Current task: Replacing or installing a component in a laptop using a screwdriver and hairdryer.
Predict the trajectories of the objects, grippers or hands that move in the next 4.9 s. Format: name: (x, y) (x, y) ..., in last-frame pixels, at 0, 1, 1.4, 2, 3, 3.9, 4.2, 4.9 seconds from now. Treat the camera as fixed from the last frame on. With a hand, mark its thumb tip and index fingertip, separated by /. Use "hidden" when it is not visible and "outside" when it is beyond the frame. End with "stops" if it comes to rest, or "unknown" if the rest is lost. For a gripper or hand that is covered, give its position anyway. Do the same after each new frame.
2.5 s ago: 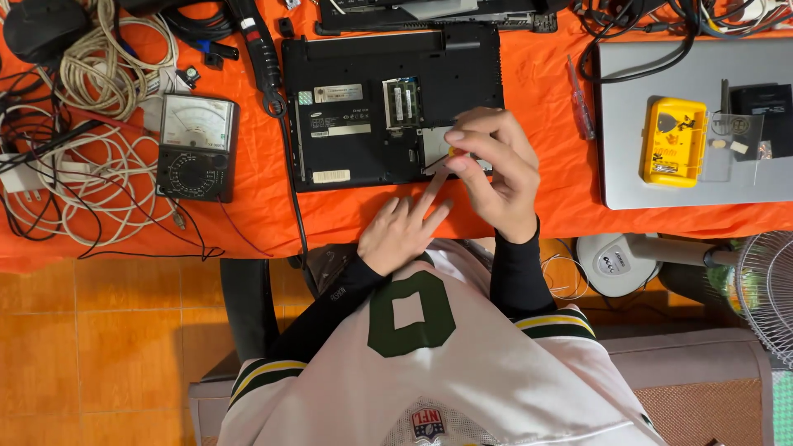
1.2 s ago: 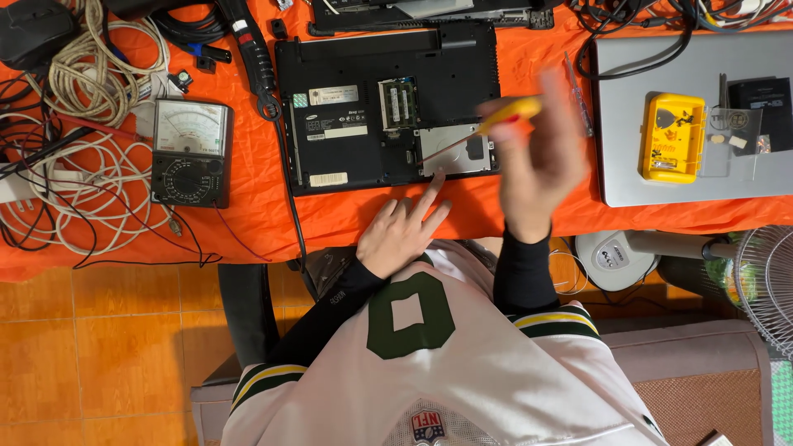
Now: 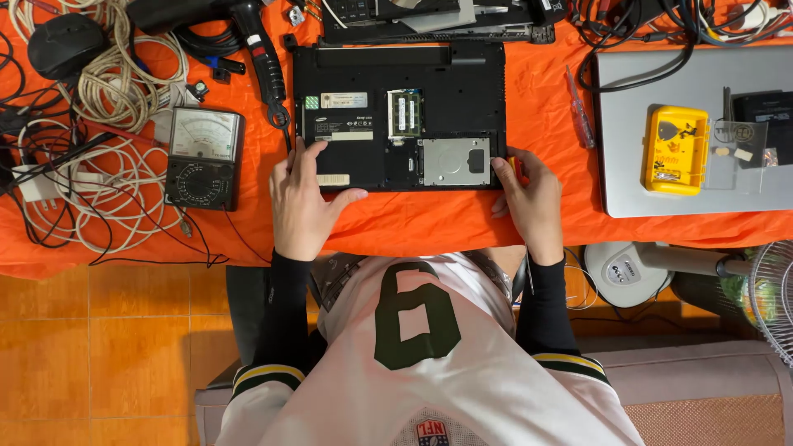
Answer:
yellow-handled screwdriver: (512, 164) hidden hidden hidden (741, 102) (767, 171) (768, 163) (752, 178)
left hand: (365, 193)/(320, 145) (431, 202)/(405, 153) (427, 202)/(414, 161) (417, 201)/(417, 163) (480, 246)/(497, 199) (450, 229)/(469, 217) stops
right hand: (496, 161)/(503, 155) (539, 96)/(546, 69) (538, 71)/(538, 47) (536, 83)/(539, 53) outside outside outside outside/(786, 170)

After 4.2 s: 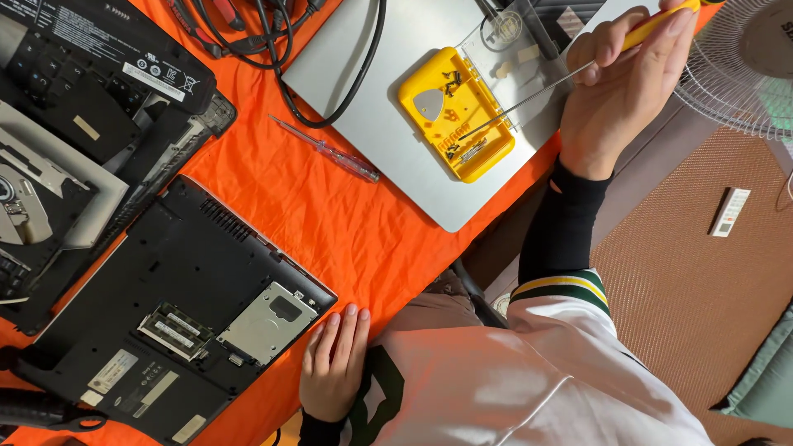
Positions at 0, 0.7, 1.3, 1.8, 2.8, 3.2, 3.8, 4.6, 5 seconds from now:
yellow-handled screwdriver: (613, 51) (605, 70) (623, 64) (650, 64) (530, 110) (451, 160) (435, 199) stops
left hand: (356, 338)/(362, 311) (356, 343)/(362, 317) (358, 344)/(364, 318) (359, 341)/(364, 314) (354, 323)/(350, 295) (387, 313)/(341, 302) (390, 309)/(339, 294) (394, 305)/(342, 299) (395, 304)/(342, 297)
right hand: (681, 31)/(648, 15) (668, 49)/(639, 37) (684, 49)/(651, 39) (712, 51)/(701, 19) (584, 91)/(558, 60) (496, 137)/(478, 134) (473, 183)/(460, 176) (470, 191)/(456, 181) (468, 190)/(458, 177)

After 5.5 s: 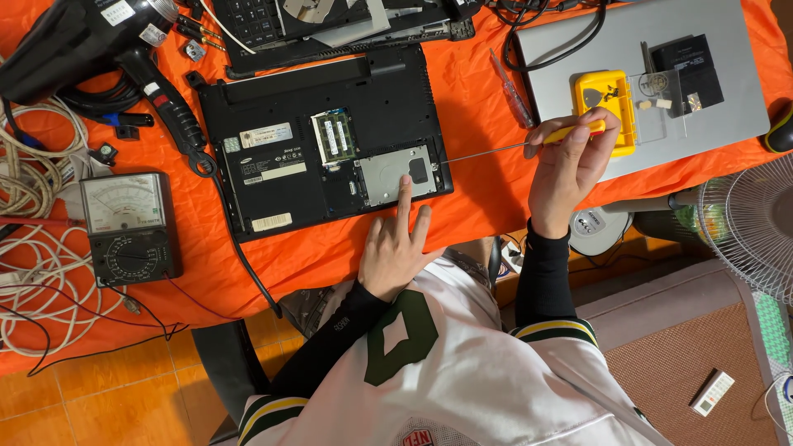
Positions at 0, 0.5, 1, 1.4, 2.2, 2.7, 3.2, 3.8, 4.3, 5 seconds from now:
right hand: (584, 127)/(581, 125) (586, 133)/(579, 131) (589, 138)/(578, 134) (587, 138)/(576, 134) (586, 142)/(576, 138) (584, 143)/(577, 139) (583, 144)/(576, 140) (587, 132)/(580, 129) stops

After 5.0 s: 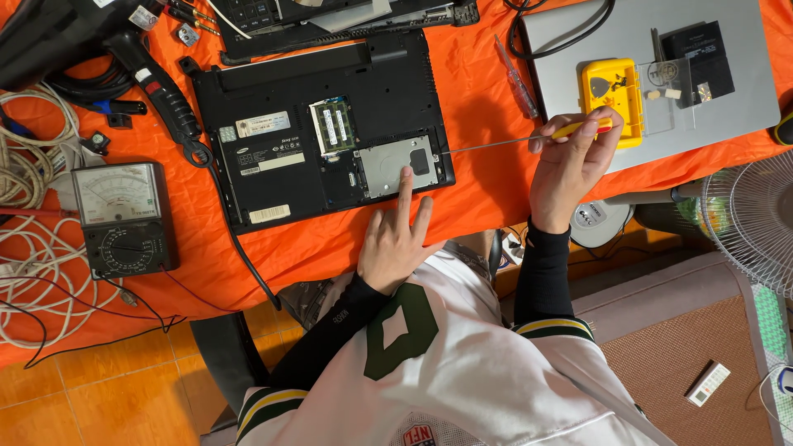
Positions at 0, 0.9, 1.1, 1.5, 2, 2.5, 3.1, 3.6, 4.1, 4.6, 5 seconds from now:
left hand: (444, 237)/(419, 197) (444, 236)/(418, 197) (444, 236)/(418, 197) (443, 236)/(419, 196) (444, 236)/(429, 180) stops

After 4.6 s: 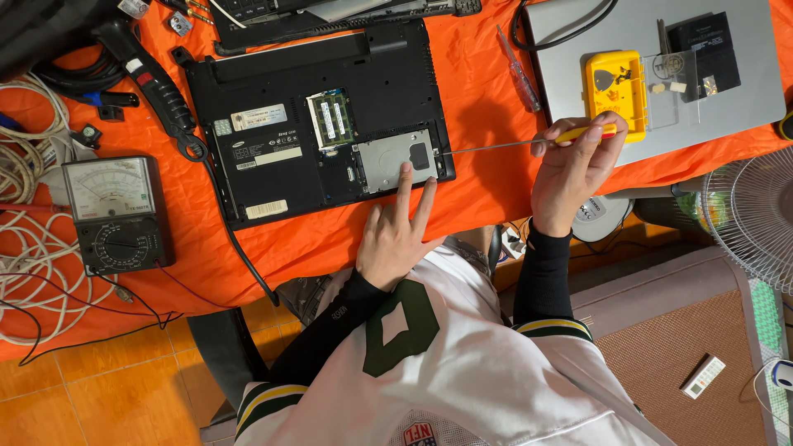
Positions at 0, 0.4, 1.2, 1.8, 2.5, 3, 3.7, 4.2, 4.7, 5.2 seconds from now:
yellow-handled screwdriver: (563, 136) (562, 136) (563, 137) (563, 140) (556, 139) (503, 132) (493, 113) (502, 103) (493, 117) (499, 111)
right hand: (599, 129)/(591, 128) (598, 128)/(592, 127) (599, 129)/(593, 128) (597, 133)/(593, 130) (582, 138)/(587, 131) (504, 139)/(523, 116) (490, 111)/(492, 86) (495, 101)/(501, 62) (475, 118)/(491, 84) (503, 116)/(510, 67)

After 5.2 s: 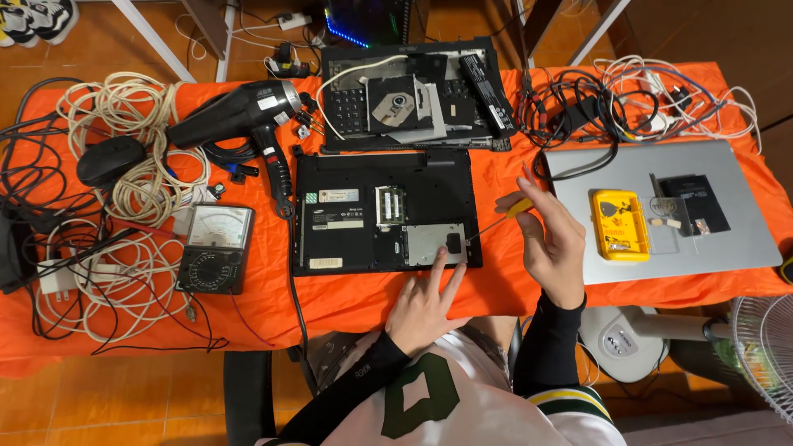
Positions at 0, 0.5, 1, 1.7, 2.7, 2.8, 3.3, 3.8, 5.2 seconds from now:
right hand: (517, 216)/(517, 183) (502, 209)/(511, 181) (496, 213)/(502, 192) (496, 216)/(510, 195) (495, 219)/(509, 199) (501, 219)/(512, 197) stops

